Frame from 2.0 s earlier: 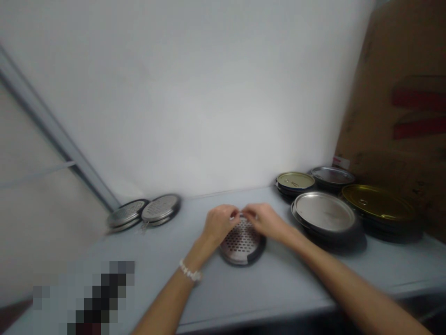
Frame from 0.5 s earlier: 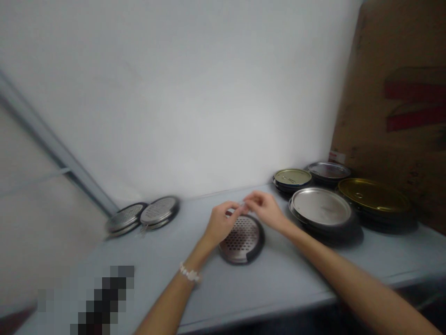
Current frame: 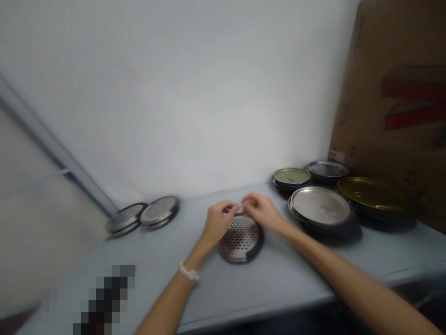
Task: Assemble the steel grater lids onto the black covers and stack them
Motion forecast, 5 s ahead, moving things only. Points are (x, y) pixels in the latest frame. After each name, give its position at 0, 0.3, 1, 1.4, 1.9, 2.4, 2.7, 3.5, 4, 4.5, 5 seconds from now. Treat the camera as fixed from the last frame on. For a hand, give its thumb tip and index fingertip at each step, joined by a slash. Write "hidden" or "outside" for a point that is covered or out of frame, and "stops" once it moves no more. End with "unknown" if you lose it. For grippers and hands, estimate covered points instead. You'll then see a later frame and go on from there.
left hand: (240, 206)/(240, 210) (240, 208)/(242, 211) (245, 215)/(247, 216) (244, 213)/(248, 216) (245, 214)/(247, 220) (245, 215)/(248, 219) (244, 215)/(247, 218) (245, 212)/(249, 218) (247, 217)/(249, 219) stops

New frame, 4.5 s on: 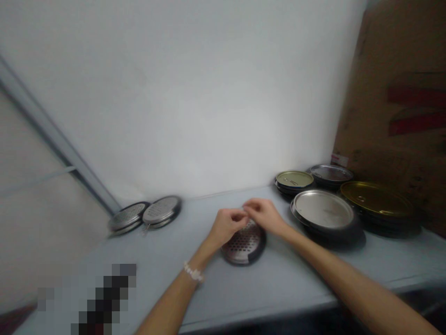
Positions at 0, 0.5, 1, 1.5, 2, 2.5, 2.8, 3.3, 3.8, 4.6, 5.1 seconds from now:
left hand: (248, 218)/(251, 222) (247, 218)/(249, 222) (244, 217)/(247, 220) (242, 217)/(247, 218) (240, 217)/(244, 219) (239, 214)/(242, 218) (242, 212)/(244, 214) (240, 210)/(241, 214) (241, 212)/(241, 214) (244, 215)/(245, 216) (240, 214)/(243, 216)

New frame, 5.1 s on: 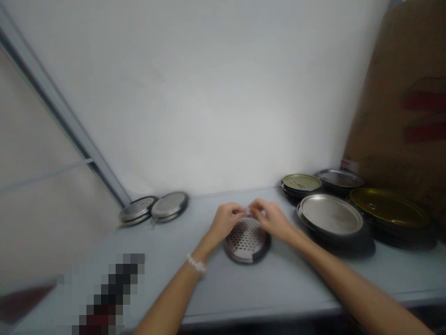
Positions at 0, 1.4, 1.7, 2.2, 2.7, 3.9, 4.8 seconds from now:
steel grater lid with black cover: (247, 240) (247, 240) (249, 241) (247, 231) (242, 254) (250, 260) (251, 258)
left hand: (245, 214)/(248, 215) (247, 215)/(246, 219) (258, 272)/(257, 229) (247, 245)/(256, 227) (224, 232)/(221, 228) (247, 288)/(257, 295) (252, 280)/(255, 289)
right hand: (253, 210)/(251, 214) (249, 220)/(249, 230) (262, 229)/(259, 237) (279, 213)/(271, 226) (269, 244)/(265, 257) (271, 291)/(249, 287) (272, 282)/(250, 284)

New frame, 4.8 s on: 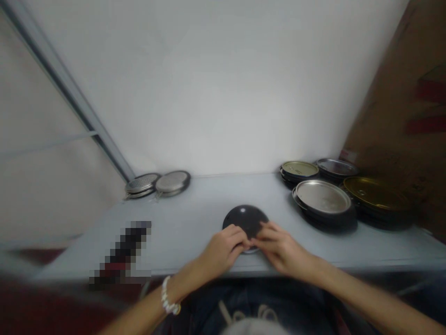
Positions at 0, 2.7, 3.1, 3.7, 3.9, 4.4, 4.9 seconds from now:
steel grater lid with black cover: (246, 228) (142, 176) (139, 178) stops
plain round steel lid: (323, 196) (323, 196) (317, 195) (320, 195) (319, 193) (277, 201) (235, 203)
round black cover: hidden hidden hidden (320, 207) (319, 206) (280, 213) (237, 216)
left hand: (246, 245)/(248, 251) (146, 177)/(134, 174) (204, 197)/(199, 185) (299, 191)/(299, 199) (294, 193)/(296, 200) (261, 204)/(264, 207) (222, 211)/(220, 203)
right hand: (263, 247)/(245, 247) (319, 218)/(322, 207) (330, 204)/(333, 200) (333, 202)/(338, 196) (330, 200)/(337, 194) (286, 215)/(294, 200) (247, 208)/(248, 198)

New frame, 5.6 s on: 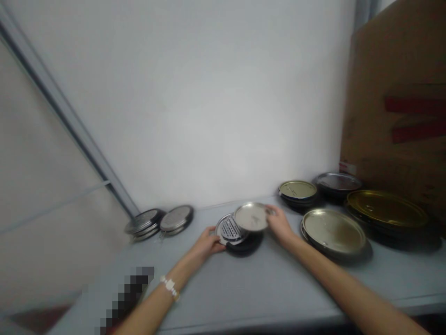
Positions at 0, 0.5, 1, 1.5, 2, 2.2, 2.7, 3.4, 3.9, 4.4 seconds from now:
plain round steel lid: (252, 217) (243, 241) (188, 230) (202, 239) (242, 280) stops
thin spiked steel disc: (231, 229) (236, 227) (241, 224) (242, 224) (242, 224) (242, 225) (245, 221) (243, 264) (241, 274) (245, 279)
perforated steel grater lid: (231, 232) (233, 218) (237, 230) (244, 226) stops
round black cover: (243, 241) (242, 241) (242, 242) (254, 232) stops
left hand: (225, 236)/(220, 227) (231, 233)/(231, 235) (178, 239)/(178, 233) (193, 244)/(188, 236) (219, 250)/(219, 238) (236, 231)/(238, 222) (247, 237)/(244, 223) (235, 298)/(241, 265) (235, 298)/(240, 275) (236, 332)/(243, 273)
right hand: (267, 217)/(262, 207) (254, 224)/(247, 214) (250, 235)/(250, 233) (262, 221)/(255, 218) (264, 217)/(265, 208) (262, 222)/(263, 210) (264, 221)/(262, 213) stops

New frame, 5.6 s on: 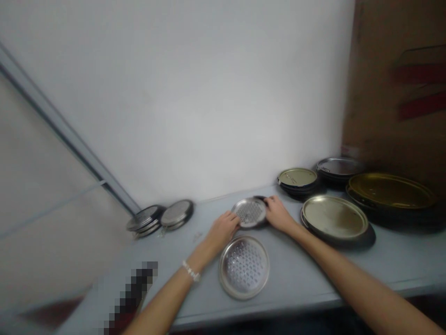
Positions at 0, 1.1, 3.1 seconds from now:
plain round steel lid: (245, 267) (241, 270) (231, 254)
perforated steel grater lid: (249, 213) (242, 260) (229, 249)
left hand: (239, 226)/(240, 227) (228, 243)/(227, 242) (233, 277)/(229, 239)
right hand: (267, 209)/(261, 201) (253, 305)/(254, 237) unknown

